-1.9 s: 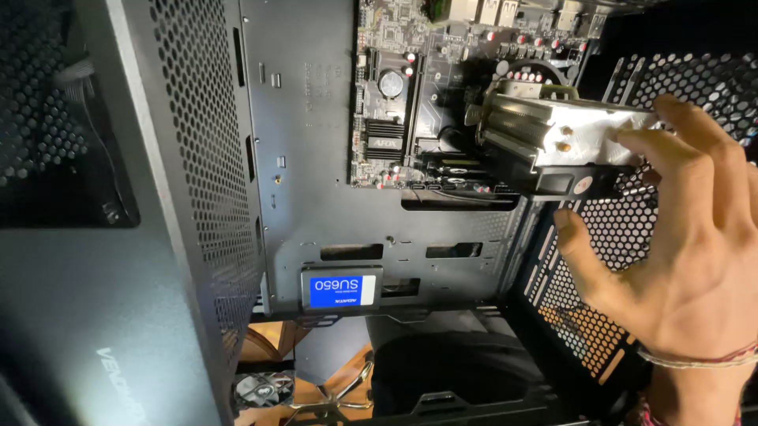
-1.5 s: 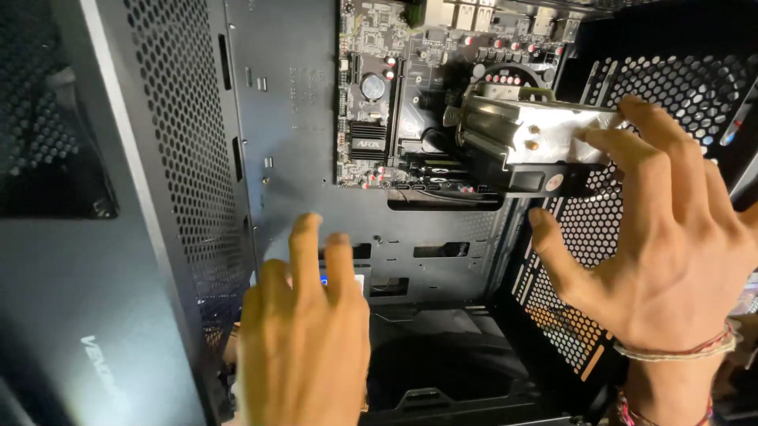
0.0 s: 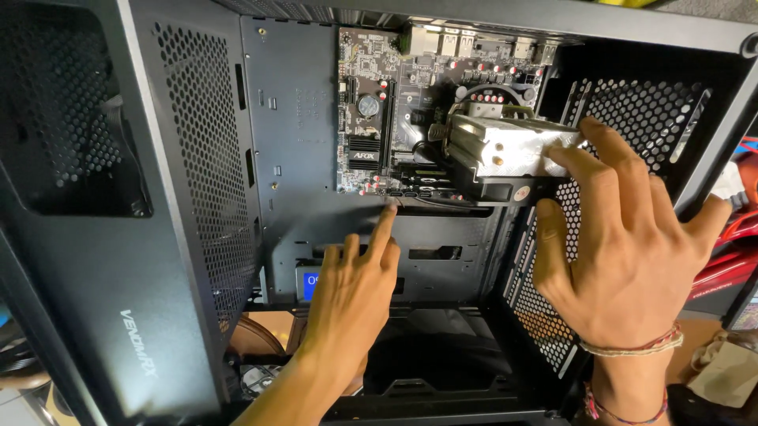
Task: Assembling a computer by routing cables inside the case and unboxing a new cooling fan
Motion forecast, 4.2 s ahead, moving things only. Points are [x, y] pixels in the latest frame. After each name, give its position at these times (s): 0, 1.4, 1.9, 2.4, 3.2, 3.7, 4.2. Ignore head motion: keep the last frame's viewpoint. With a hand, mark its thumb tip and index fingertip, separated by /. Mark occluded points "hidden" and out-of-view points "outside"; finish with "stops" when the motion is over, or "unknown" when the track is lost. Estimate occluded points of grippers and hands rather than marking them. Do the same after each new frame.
left hand: [362, 282]/[384, 257] [365, 272]/[383, 252] [354, 257]/[359, 228] [345, 251]/[339, 230] [332, 258]/[325, 226] [347, 230]/[329, 235] [349, 225]/[346, 211]
right hand: [545, 191]/[560, 151] [535, 193]/[561, 156] [527, 202]/[555, 153] [522, 202]/[557, 157] [525, 201]/[549, 157] [518, 202]/[554, 157] [525, 210]/[549, 159]

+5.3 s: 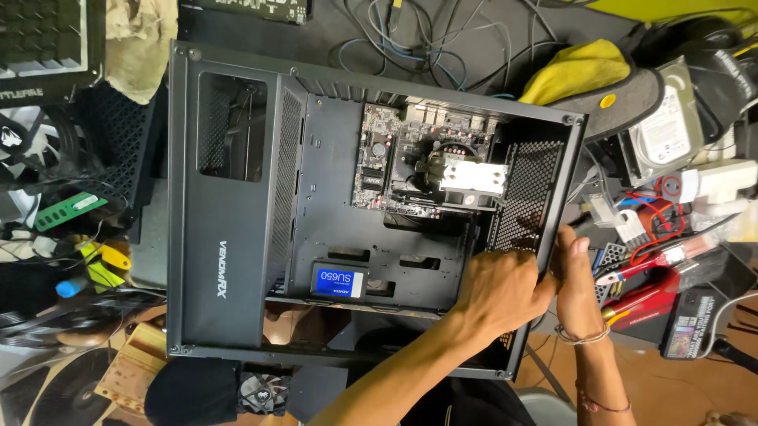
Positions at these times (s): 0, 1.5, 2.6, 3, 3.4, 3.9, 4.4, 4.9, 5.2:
black computer case: [361, 219] [538, 380] [288, 264] [294, 235] [353, 213] [370, 215] [348, 209] stops
thin black connector wires: hidden hidden hidden hidden [452, 293] [452, 293] [452, 293] [494, 266] [512, 299]
right hand: [577, 233]/[541, 210] outside outside [463, 186]/[493, 169] [532, 180]/[536, 183] [535, 180]/[539, 192] [497, 242]/[496, 228] [498, 305]/[502, 269] [528, 299]/[521, 284]

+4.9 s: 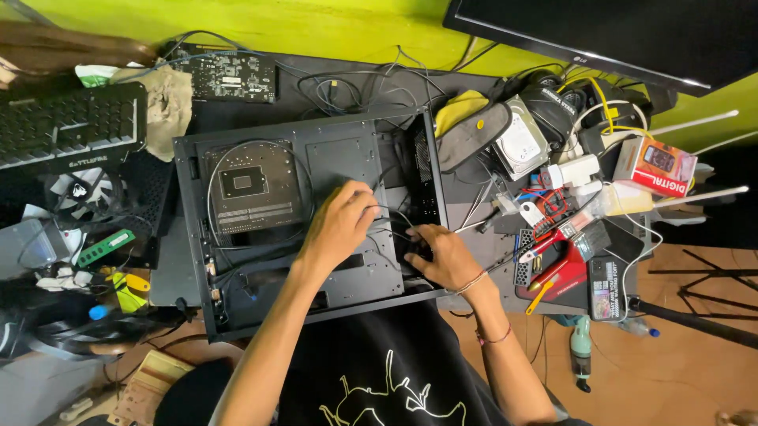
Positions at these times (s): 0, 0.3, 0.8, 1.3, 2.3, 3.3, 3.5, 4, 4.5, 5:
flat black cable bundle: [369, 209] [369, 209] [369, 209] [369, 209] [387, 210] [397, 140] [407, 149] [433, 178] [421, 200] [432, 179]
thin black connector wires: [397, 225] [405, 238] [413, 244] [399, 245] [424, 233] [399, 236] [413, 213] stops
left hand: [374, 210]/[372, 212] [385, 260]/[388, 236] [394, 263]/[412, 239] [381, 239]/[381, 238] [410, 248]/[408, 241] [399, 143]/[396, 138] [411, 148]/[412, 138] [435, 191]/[449, 174] [393, 188]/[405, 173] [422, 182]/[434, 178]
right hand: [411, 256]/[410, 233] [426, 247]/[421, 238] [428, 252]/[423, 251] [406, 285]/[407, 264] [436, 226]/[415, 250] [412, 237]/[401, 247] [420, 239]/[418, 246] [444, 166]/[429, 174] [451, 160]/[441, 161] [451, 165]/[445, 158]

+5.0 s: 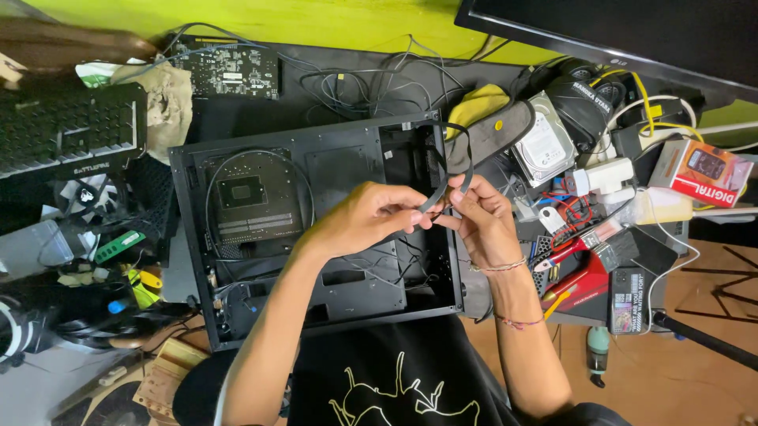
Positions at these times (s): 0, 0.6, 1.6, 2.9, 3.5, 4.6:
flat black cable bundle: [436, 199] [448, 189] [497, 191] [496, 197] [482, 195] [455, 185]
left hand: [418, 218]/[432, 211] [437, 200]/[453, 191] [485, 200]/[491, 192] [479, 214]/[479, 210] [491, 178]/[487, 176] [469, 153]/[472, 146]
right hand: [453, 194]/[448, 184] [460, 204]/[462, 192] [496, 182]/[479, 191] [530, 174]/[505, 173] [478, 179]/[466, 196] [456, 202]/[446, 215]

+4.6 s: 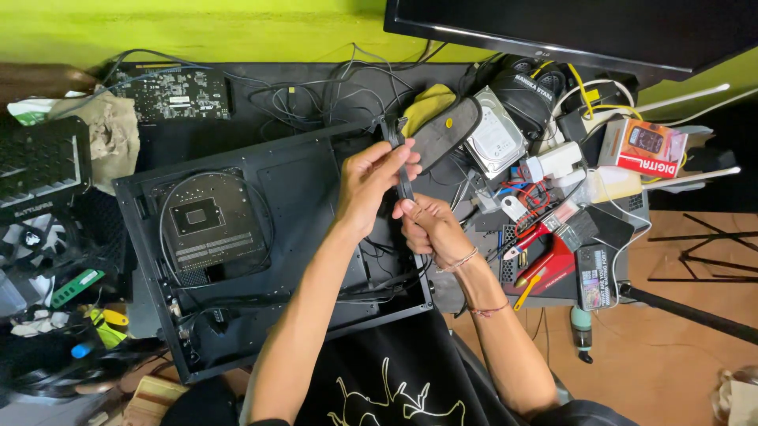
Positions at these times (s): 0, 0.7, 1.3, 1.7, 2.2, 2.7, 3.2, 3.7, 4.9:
flat black cable bundle: [404, 185] [398, 191] [407, 167] [445, 166] [453, 183] [440, 199] [408, 203] [400, 204] [400, 203]
left hand: [409, 153]/[413, 146] [401, 157]/[399, 135] [413, 94]/[413, 82] [465, 78]/[475, 65] [500, 93]/[508, 84] [441, 162]/[438, 130] [373, 230]/[381, 227] [374, 225]/[379, 219] [385, 223]/[390, 213]
right hand: [406, 202]/[398, 216] [399, 203]/[393, 215] [406, 204]/[392, 207] [437, 195]/[438, 179] [438, 191]/[448, 194] [448, 183]/[458, 181] [443, 175]/[450, 161] [414, 196]/[430, 161] [415, 183]/[413, 175]

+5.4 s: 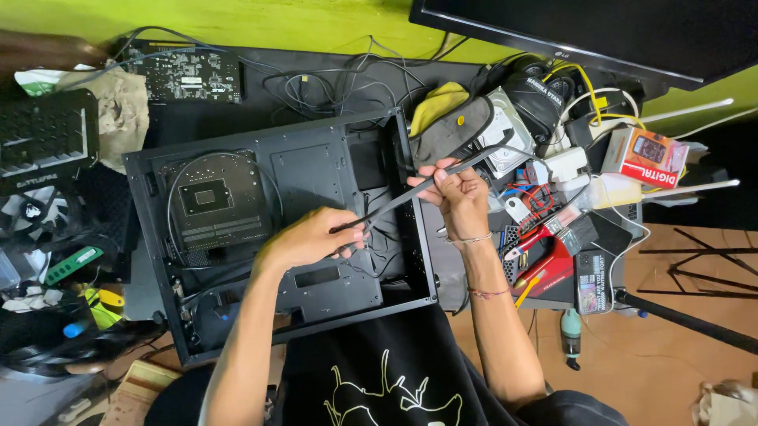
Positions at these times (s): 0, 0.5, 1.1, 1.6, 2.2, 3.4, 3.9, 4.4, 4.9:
flat black cable bundle: [400, 200] [395, 201] [377, 203] [356, 216] [349, 227] [373, 213] [375, 215] [384, 220] [419, 229]
left hand: [358, 235]/[363, 244] [343, 238]/[348, 241] [336, 234]/[343, 225] [283, 248]/[299, 230] [281, 263]/[292, 239] [348, 237]/[350, 226] [353, 236]/[352, 224] [361, 246]/[359, 232] [373, 261]/[375, 246]
right hand: [439, 171]/[437, 163] [443, 170]/[445, 161] [416, 182]/[423, 163] [400, 187]/[409, 171] [399, 199]/[411, 176] [380, 209]/[384, 196] [384, 213]/[384, 198] [410, 189]/[400, 182] [477, 187]/[468, 177]

